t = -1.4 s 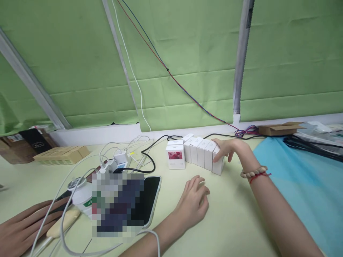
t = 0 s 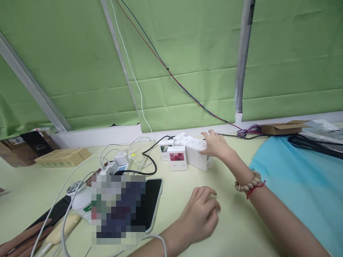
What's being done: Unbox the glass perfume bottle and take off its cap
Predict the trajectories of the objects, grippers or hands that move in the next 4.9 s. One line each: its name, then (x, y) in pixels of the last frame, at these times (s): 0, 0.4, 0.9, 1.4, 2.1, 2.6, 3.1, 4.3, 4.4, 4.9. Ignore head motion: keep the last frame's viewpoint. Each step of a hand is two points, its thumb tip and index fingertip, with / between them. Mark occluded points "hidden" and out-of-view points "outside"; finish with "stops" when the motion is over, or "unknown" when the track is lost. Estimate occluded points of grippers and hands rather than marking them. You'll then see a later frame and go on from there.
white perfume box: (204, 156) (205, 153) (205, 153) (205, 153) (203, 157) (212, 168) (207, 185) (199, 186) (201, 186) (199, 181)
left hand: (212, 209)/(219, 210) (212, 210)/(219, 212) (214, 211)/(220, 213) (210, 205)/(215, 208) (204, 201)/(210, 202) (203, 194)/(199, 176) (210, 200)/(199, 170) (196, 193)/(199, 172) (194, 191)/(198, 172) (190, 186)/(196, 168)
right hand: (200, 152)/(201, 135) (187, 172)/(183, 146) (181, 164)/(180, 146) (179, 171)/(180, 148) (198, 158)/(202, 140) (210, 173)/(215, 155) (214, 185)/(208, 163) (215, 198)/(200, 181) (215, 195)/(203, 180) (214, 181)/(209, 180)

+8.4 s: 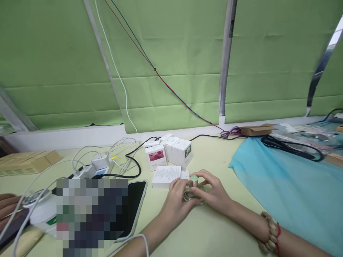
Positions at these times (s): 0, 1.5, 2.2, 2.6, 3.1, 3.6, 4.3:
clear perfume cap: (195, 179) (208, 167) (209, 158) stops
small silver spray nozzle: hidden (199, 171) (199, 171) (199, 169) (206, 171) (207, 172) (208, 164)
right hand: (193, 189)/(190, 178) (205, 169)/(205, 166) (213, 168)/(210, 161) (204, 178)/(195, 174) (207, 171)/(204, 171) (204, 174)/(205, 172) (212, 170)/(205, 166)

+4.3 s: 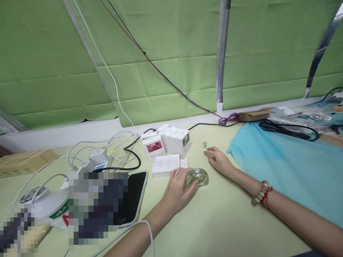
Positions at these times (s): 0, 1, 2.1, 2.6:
round glass perfume bottle: (197, 178) (197, 178) (195, 169) (197, 159)
small silver spray nozzle: (205, 151) (211, 146) stops
left hand: (195, 180)/(195, 173) (195, 181)/(195, 172) (188, 177)/(186, 161) (187, 178)/(187, 162)
right hand: (210, 157)/(203, 154) (208, 159)/(200, 154) (197, 175)/(193, 162) (201, 162)/(201, 153)

